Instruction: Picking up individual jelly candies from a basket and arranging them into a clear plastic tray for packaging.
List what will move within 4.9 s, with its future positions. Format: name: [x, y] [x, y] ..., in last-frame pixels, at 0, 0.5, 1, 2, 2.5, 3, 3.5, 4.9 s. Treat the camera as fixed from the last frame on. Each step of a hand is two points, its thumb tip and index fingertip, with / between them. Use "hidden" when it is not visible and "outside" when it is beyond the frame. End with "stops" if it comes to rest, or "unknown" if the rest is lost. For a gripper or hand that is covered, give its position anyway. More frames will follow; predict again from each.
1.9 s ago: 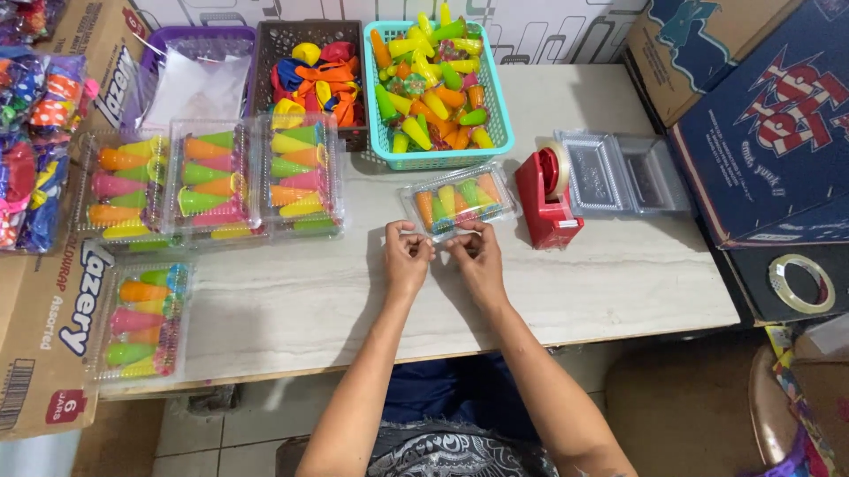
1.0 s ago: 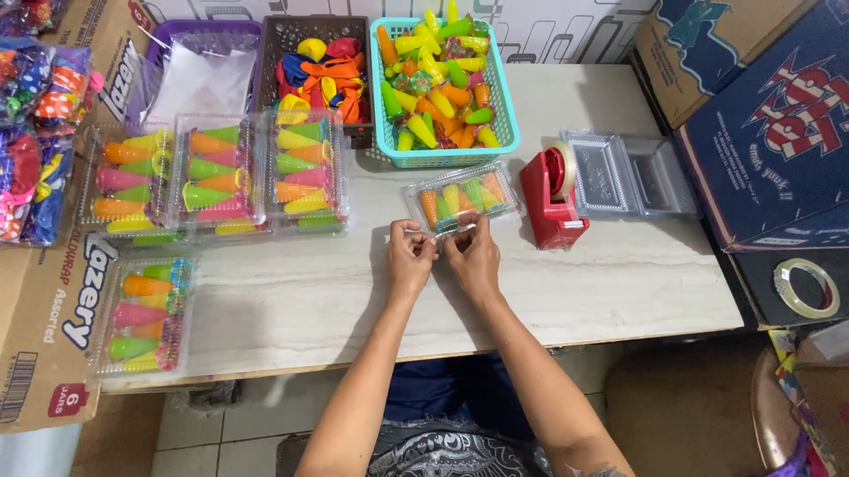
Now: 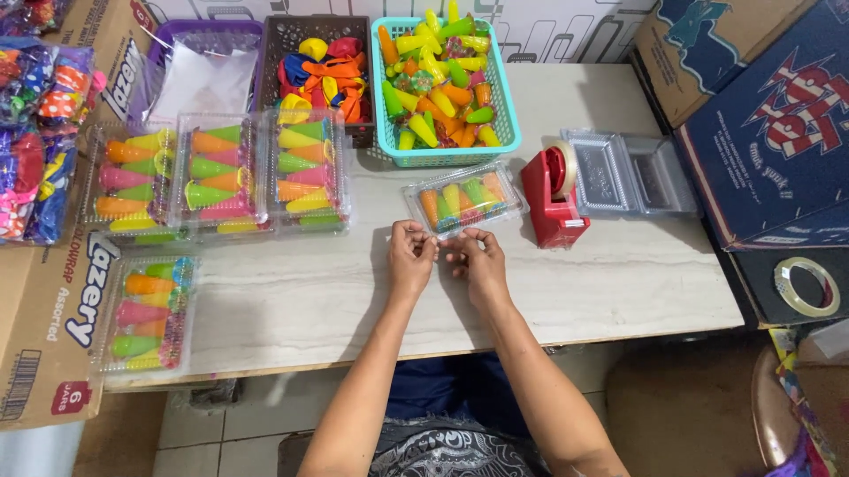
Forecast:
left hand: [431, 240]/[419, 229] [433, 241]/[419, 230] [431, 240]/[420, 231] [422, 256]/[423, 244] [457, 244]/[467, 233] [458, 236]/[467, 233] stops
right hand: [460, 235]/[465, 233] [445, 238]/[462, 231] [488, 224]/[501, 226] [505, 233]/[513, 228] [502, 234]/[505, 228] [573, 244]/[572, 239] [588, 223]/[585, 209] [594, 218]/[602, 210]

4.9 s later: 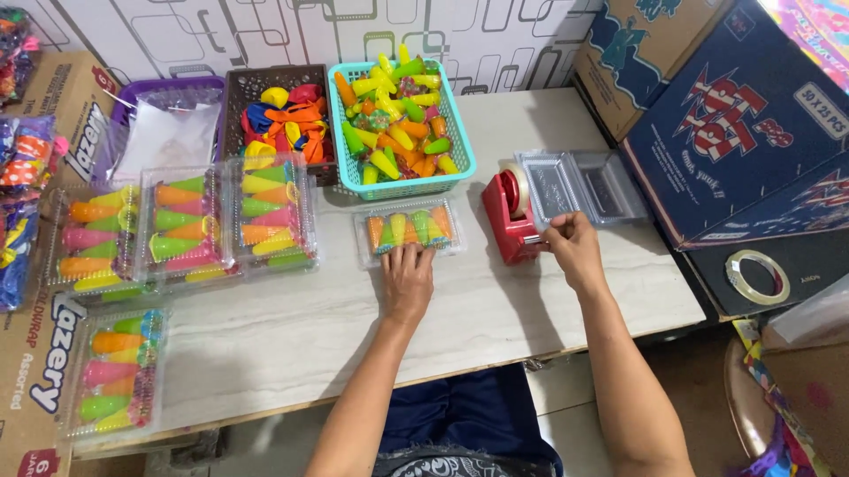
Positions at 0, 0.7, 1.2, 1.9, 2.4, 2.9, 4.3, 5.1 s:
right hand: [548, 232]/[555, 224] [543, 248]/[556, 248] [537, 247]/[550, 248] [539, 247]/[548, 250] [538, 249]/[546, 251] [539, 258]/[548, 255] [457, 251]/[471, 232] [459, 255]/[472, 234]

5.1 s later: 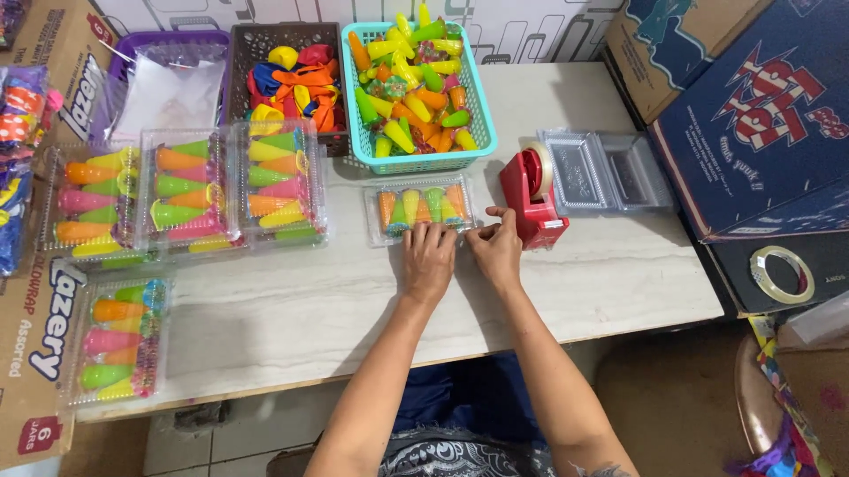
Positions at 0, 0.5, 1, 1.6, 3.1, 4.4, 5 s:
clear plastic tray of orange, green and yellow jelly cones: [421, 208] [420, 208] [419, 208] [421, 208] [421, 211] [419, 227] [407, 251]
left hand: [449, 241]/[452, 241] [447, 239]/[452, 236] [451, 237]/[452, 237] [450, 237]/[451, 239] [372, 231]/[370, 225] [374, 239]/[376, 239] [361, 269]/[363, 268]
right hand: [475, 235]/[490, 214] [487, 228]/[504, 220] [490, 235]/[494, 231] [485, 229]/[492, 226] [482, 225]/[479, 220] [481, 223]/[477, 222] [469, 236]/[465, 234]

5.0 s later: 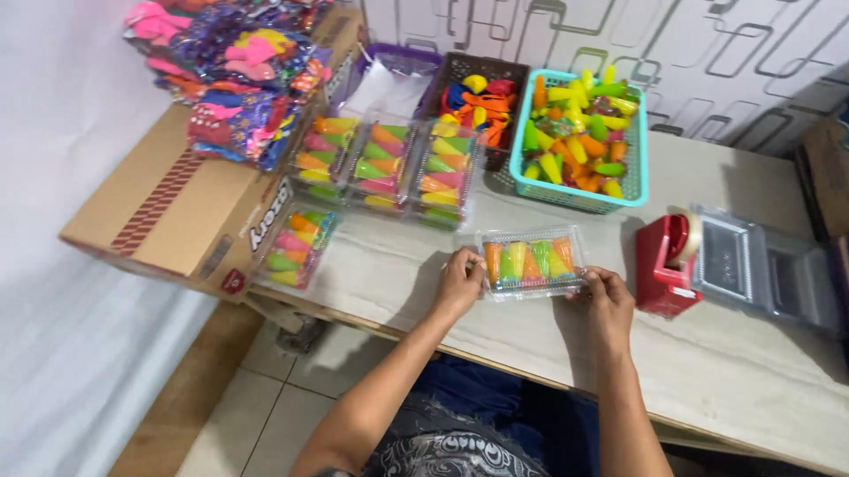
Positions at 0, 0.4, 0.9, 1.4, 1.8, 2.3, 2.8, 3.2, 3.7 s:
clear plastic tray of orange, green and yellow jelly cones: [531, 262] [415, 243] [293, 243] [284, 243] [280, 239] [277, 236] [281, 230] stops
left hand: [485, 264]/[485, 265] [370, 275]/[371, 278] [265, 293]/[268, 293] [264, 293]/[264, 289] [267, 285]/[269, 288] [258, 279]/[231, 279] [261, 261]/[234, 268] [260, 265]/[232, 274] [271, 263]/[230, 267]
right hand: [592, 272]/[588, 270] [486, 222]/[481, 222] [356, 202]/[343, 202] [346, 204]/[337, 204] [335, 203]/[334, 204] [339, 222]/[348, 208] [328, 224]/[343, 204] [332, 224]/[344, 207] [362, 220]/[365, 208]

